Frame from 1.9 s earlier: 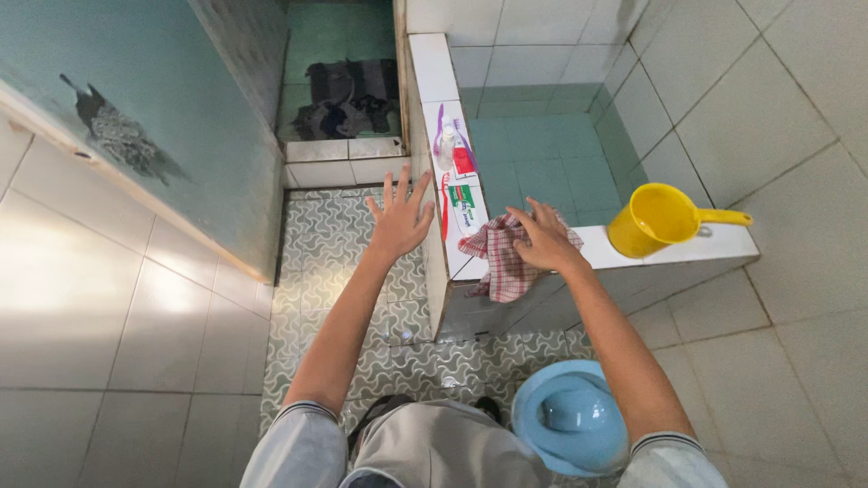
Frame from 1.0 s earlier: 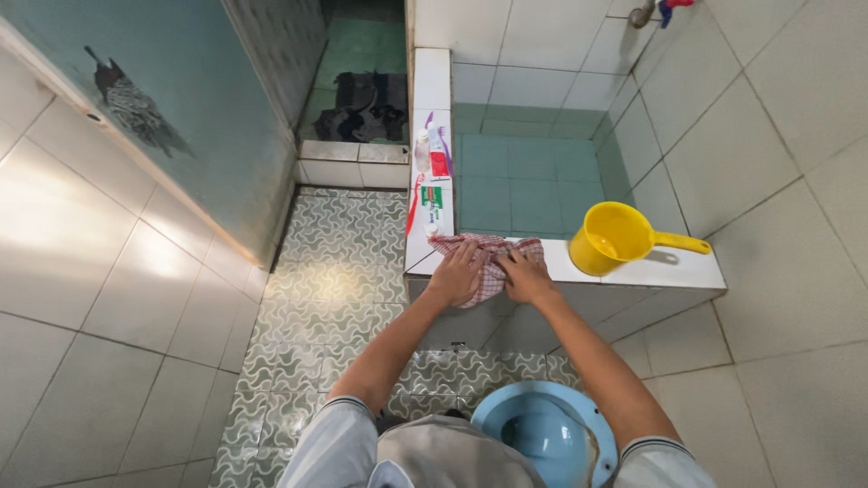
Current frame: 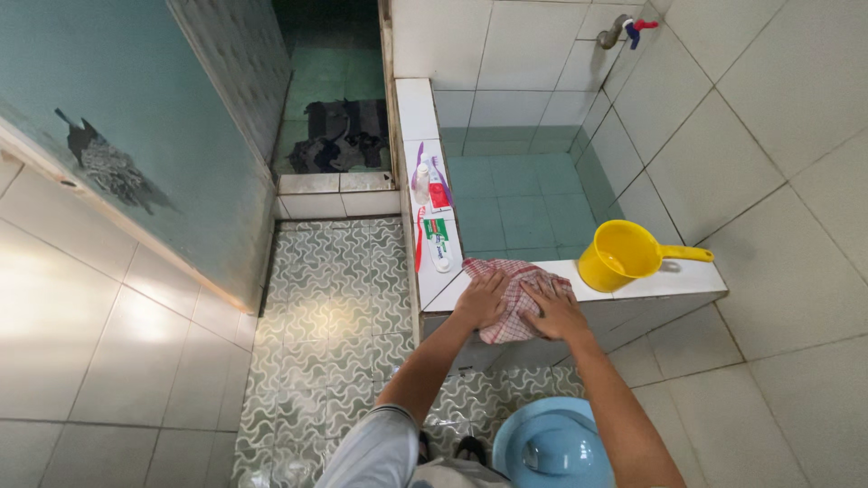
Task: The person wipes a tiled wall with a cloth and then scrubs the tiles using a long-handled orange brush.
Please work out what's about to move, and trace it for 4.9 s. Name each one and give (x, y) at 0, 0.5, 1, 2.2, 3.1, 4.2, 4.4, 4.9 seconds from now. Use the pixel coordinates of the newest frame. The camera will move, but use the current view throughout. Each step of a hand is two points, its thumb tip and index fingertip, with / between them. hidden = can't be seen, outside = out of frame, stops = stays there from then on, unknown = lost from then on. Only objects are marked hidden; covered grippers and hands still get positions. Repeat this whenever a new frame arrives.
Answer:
red and white checkered cloth: (513, 297) (511, 303) (512, 304) (508, 285) (518, 305) (514, 301) (512, 306) (493, 353)
left hand: (504, 304)/(504, 277) (494, 323)/(497, 292) (507, 324)/(501, 296) (508, 296)/(500, 270) (504, 329)/(506, 305) (504, 313)/(505, 296) (505, 311)/(510, 298) (477, 369)/(472, 355)
right hand: (520, 314)/(523, 282) (529, 323)/(522, 297) (524, 330)/(522, 298) (511, 292)/(512, 265) (540, 318)/(531, 292) (520, 316)/(518, 284) (523, 318)/(515, 286) (517, 363)/(496, 343)

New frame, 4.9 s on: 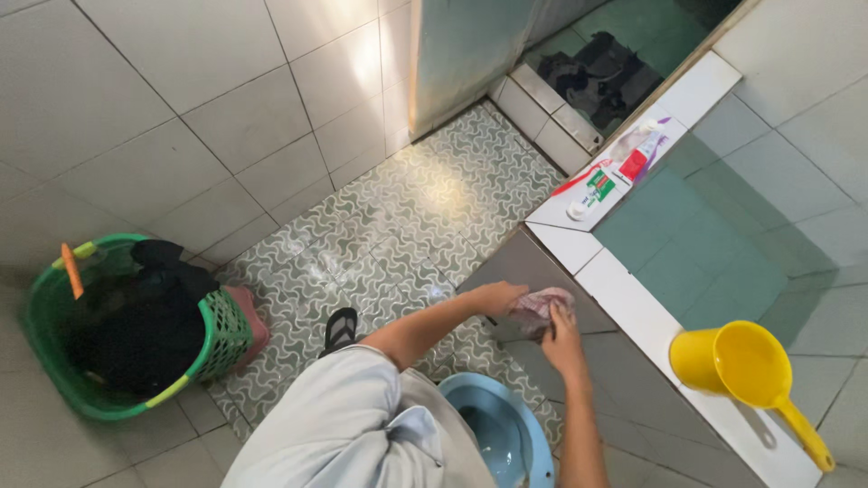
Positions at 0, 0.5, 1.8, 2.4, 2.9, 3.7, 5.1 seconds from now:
red and white checkered cloth: (541, 309) (365, 273) outside outside outside (79, 15) outside
left hand: (518, 306)/(525, 295) (353, 256)/(370, 249) outside outside outside (57, 67)/outside outside
right hand: (550, 332)/(553, 304) (403, 266)/(397, 244) outside outside outside (153, 35)/(84, 18) outside

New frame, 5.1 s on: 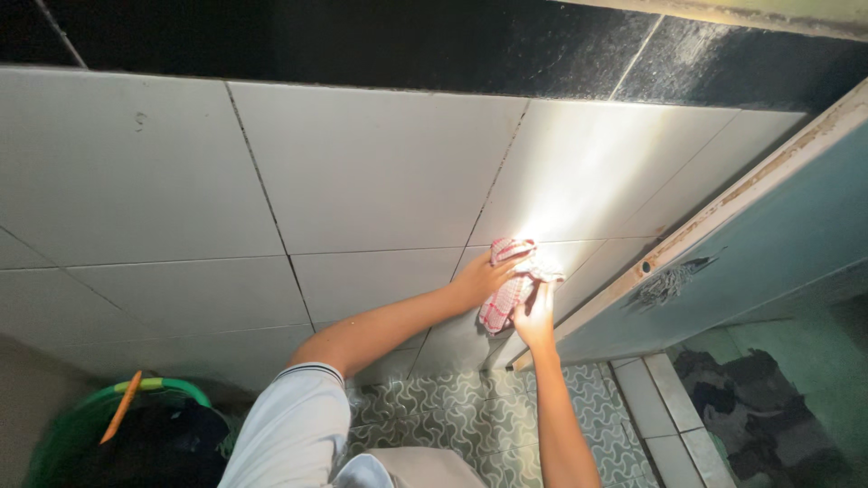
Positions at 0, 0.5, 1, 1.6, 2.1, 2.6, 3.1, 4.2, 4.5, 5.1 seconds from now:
red and white checkered cloth: (513, 283) (474, 224) (221, 211) (187, 251) (392, 174) (518, 257) (499, 286) (180, 266) (232, 247) (243, 235)
left hand: (506, 281)/(527, 263) (398, 255)/(416, 228) (131, 245)/(105, 227) (127, 234)/(81, 249) (389, 178)/(389, 153) (500, 269)/(517, 243) (472, 280)/(481, 263) (98, 299)/(59, 312) (208, 289)/(188, 263) (205, 244)/(112, 212)
right hand: (520, 304)/(538, 277) (451, 232)/(496, 212) (212, 238)/(185, 206) (270, 274)/(203, 262) (417, 241)/(423, 223) (510, 283)/(522, 255) (505, 307)/(516, 286) (220, 281)/(168, 248) (210, 261)/(180, 241) (295, 248)/(261, 209)

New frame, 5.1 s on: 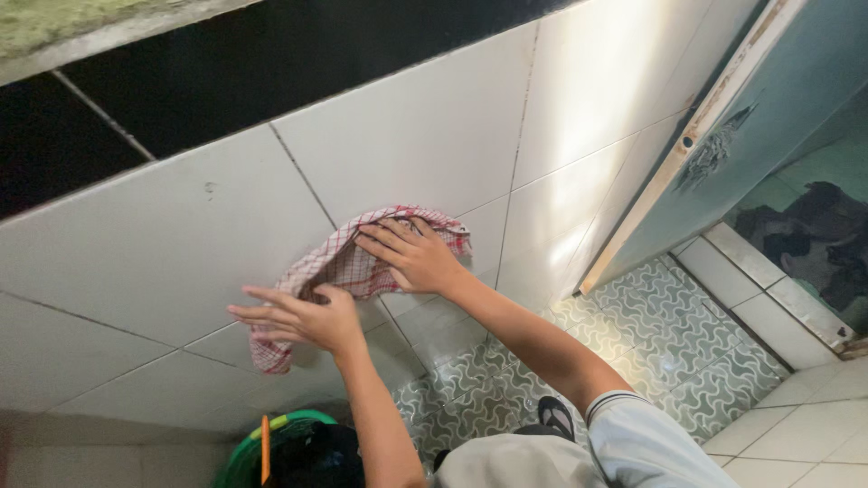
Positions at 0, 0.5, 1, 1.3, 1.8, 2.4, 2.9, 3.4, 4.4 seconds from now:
red and white checkered cloth: (350, 268) (472, 213) (533, 192) (543, 200) (449, 211) (333, 293) (391, 280) (539, 224) (451, 257)
left hand: (318, 292)/(246, 291) (514, 221)/(521, 225) (546, 197)/(560, 178) (554, 206)/(565, 175) (422, 238)/(403, 206) (307, 324)/(273, 315) (372, 307)/(349, 282) (517, 258)/(529, 214) (422, 303)/(417, 256)
right hand: (395, 263)/(360, 238) (541, 193)/(538, 171) (606, 207)/(614, 168) (587, 225)/(596, 184) (483, 210)/(498, 168) (377, 296)/(356, 276) (467, 267)/(447, 245) (601, 219)/(601, 178) (472, 267)/(496, 229)

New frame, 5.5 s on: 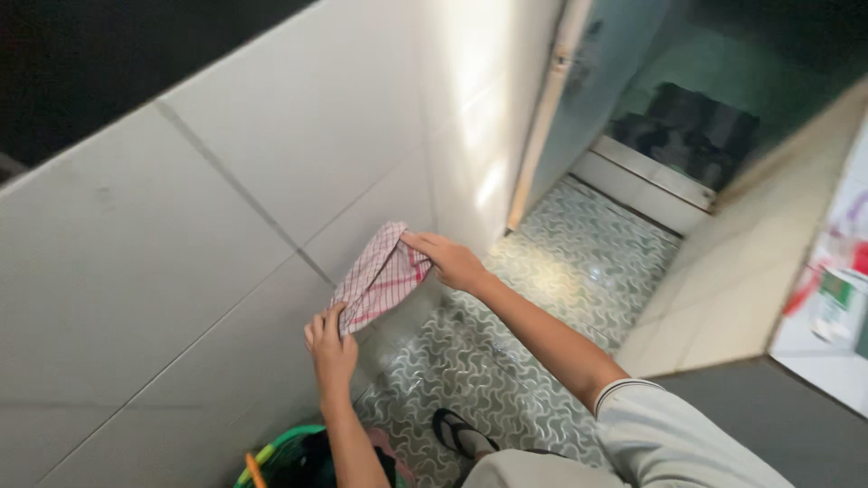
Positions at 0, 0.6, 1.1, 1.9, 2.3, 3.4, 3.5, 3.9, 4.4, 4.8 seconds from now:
red and white checkered cloth: (381, 278) (676, 465) outside outside (848, 387) (853, 401) (852, 408) (847, 402) (857, 393) (861, 392)
left hand: (343, 337)/(341, 306) (594, 438)/(621, 428) (769, 434)/(802, 416) (818, 390)/(849, 380) (842, 396)/(862, 365) (834, 407)/(862, 381) (831, 411)/(861, 386) (842, 403)/(865, 377) outside outside
right hand: (433, 264)/(401, 239) (794, 480)/(763, 454) outside outside (856, 399)/outside (853, 425)/outside (848, 430)/outside (853, 411)/outside outside outside

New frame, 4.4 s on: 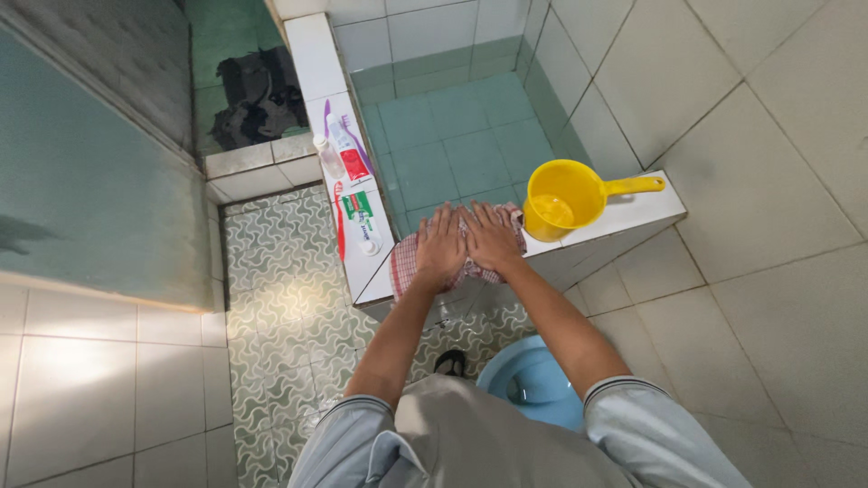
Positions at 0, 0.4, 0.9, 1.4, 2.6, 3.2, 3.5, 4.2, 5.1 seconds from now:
red and white checkered cloth: (461, 252) (462, 249) (459, 279) (458, 255) (464, 266) (457, 252) (462, 252) stops
left hand: (461, 234)/(454, 209) (461, 241)/(453, 214) (453, 291)/(454, 260) (453, 247)/(448, 220) (456, 281)/(451, 249) (453, 233)/(449, 207) (452, 218)/(447, 194) (461, 259)/(454, 229) (459, 244)/(461, 216)
right hand: (470, 234)/(464, 207) (471, 240)/(471, 212) (471, 298)/(471, 262) (462, 244)/(459, 216) (475, 276)/(476, 242) (461, 231)/(464, 202) (462, 216)/(460, 191) (475, 249)/(473, 222) (474, 245)/(471, 214)

